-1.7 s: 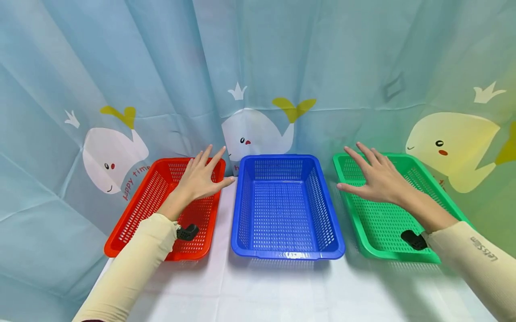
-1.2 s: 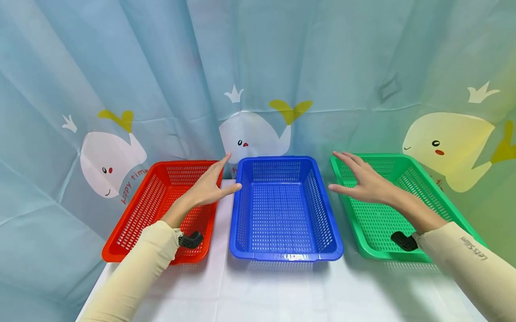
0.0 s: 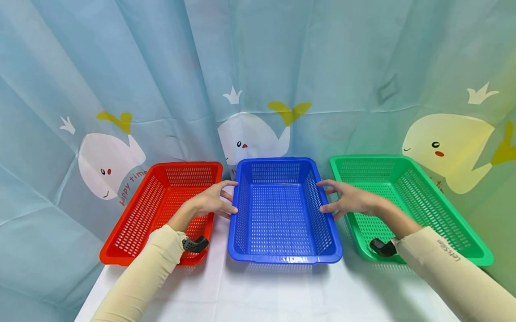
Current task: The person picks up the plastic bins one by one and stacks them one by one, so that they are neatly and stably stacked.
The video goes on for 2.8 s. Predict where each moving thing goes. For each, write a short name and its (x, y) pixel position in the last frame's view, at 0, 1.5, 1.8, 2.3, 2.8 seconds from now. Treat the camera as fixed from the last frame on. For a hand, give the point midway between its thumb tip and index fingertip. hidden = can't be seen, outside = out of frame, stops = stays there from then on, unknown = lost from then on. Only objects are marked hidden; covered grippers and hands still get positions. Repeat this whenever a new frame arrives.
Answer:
blue plastic basket: (280, 215) (280, 214) (280, 210) (281, 197) (279, 192)
left hand: (248, 197) (248, 198) (246, 192) (242, 182) (237, 175)
right hand: (328, 197) (333, 198) (335, 194) (340, 181) (340, 174)

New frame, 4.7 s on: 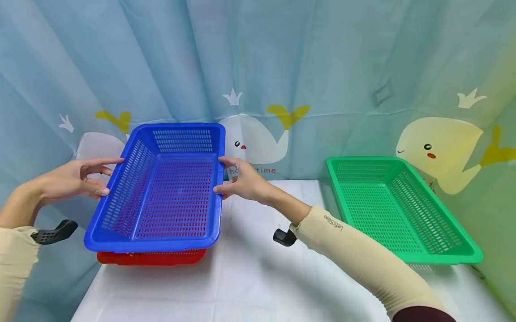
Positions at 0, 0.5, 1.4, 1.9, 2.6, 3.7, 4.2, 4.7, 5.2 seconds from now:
blue plastic basket: (167, 191) (158, 194) (162, 207) (165, 209) (166, 211) stops
left hand: (127, 177) (118, 179) (130, 193) (135, 195) stops
right hand: (226, 174) (215, 177) (213, 192) (215, 194) stops

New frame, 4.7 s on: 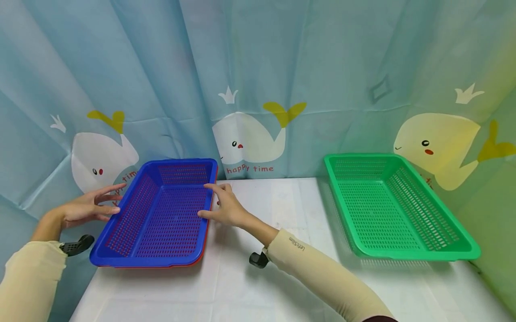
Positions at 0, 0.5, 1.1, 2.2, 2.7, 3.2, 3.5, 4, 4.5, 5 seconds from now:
blue plastic basket: (163, 215) (163, 215) (164, 215) (164, 216) (167, 215) (178, 217) (188, 216) (211, 215) (238, 213) (258, 212)
red plastic basket: (164, 218) (164, 218) (164, 218) (166, 219) (169, 218) (179, 219) (189, 219) (212, 217) (238, 216) (258, 215)
left hand: (132, 197) (133, 197) (133, 200) (134, 201) (137, 203) (149, 204) (157, 203) (181, 202) (206, 200) (228, 197)
right hand: (211, 198) (212, 198) (213, 198) (214, 200) (218, 201) (228, 202) (237, 201) (261, 201) (287, 199) (308, 199)

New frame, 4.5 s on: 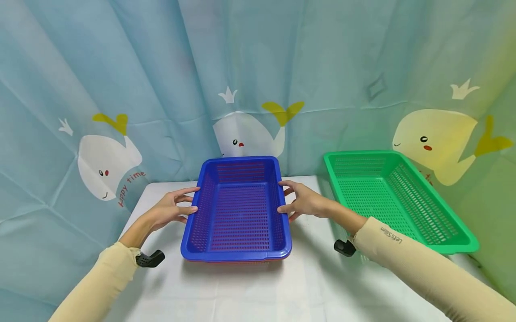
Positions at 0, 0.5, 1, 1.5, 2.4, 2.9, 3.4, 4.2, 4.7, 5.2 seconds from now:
blue plastic basket: (239, 212) (260, 210) stops
red plastic basket: (239, 215) (260, 213) stops
left hand: (208, 199) (229, 196) (231, 196) (231, 186) (273, 153) (324, 153) (352, 160) (362, 167) (354, 179) (354, 188)
right hand: (288, 197) (309, 196) (312, 197) (314, 188) (350, 159) (397, 157) (428, 160) (440, 173) (438, 184) (437, 186)

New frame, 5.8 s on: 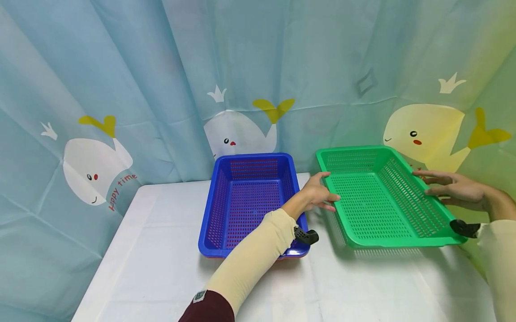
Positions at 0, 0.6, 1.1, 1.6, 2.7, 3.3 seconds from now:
green plastic basket: (381, 198) (381, 198) (380, 194) (377, 185) (377, 177) (382, 175)
left hand: (347, 185) (347, 185) (346, 180) (341, 169) (336, 159) (335, 159)
right hand: (428, 181) (427, 181) (432, 178) (436, 168) (449, 159) (451, 161)

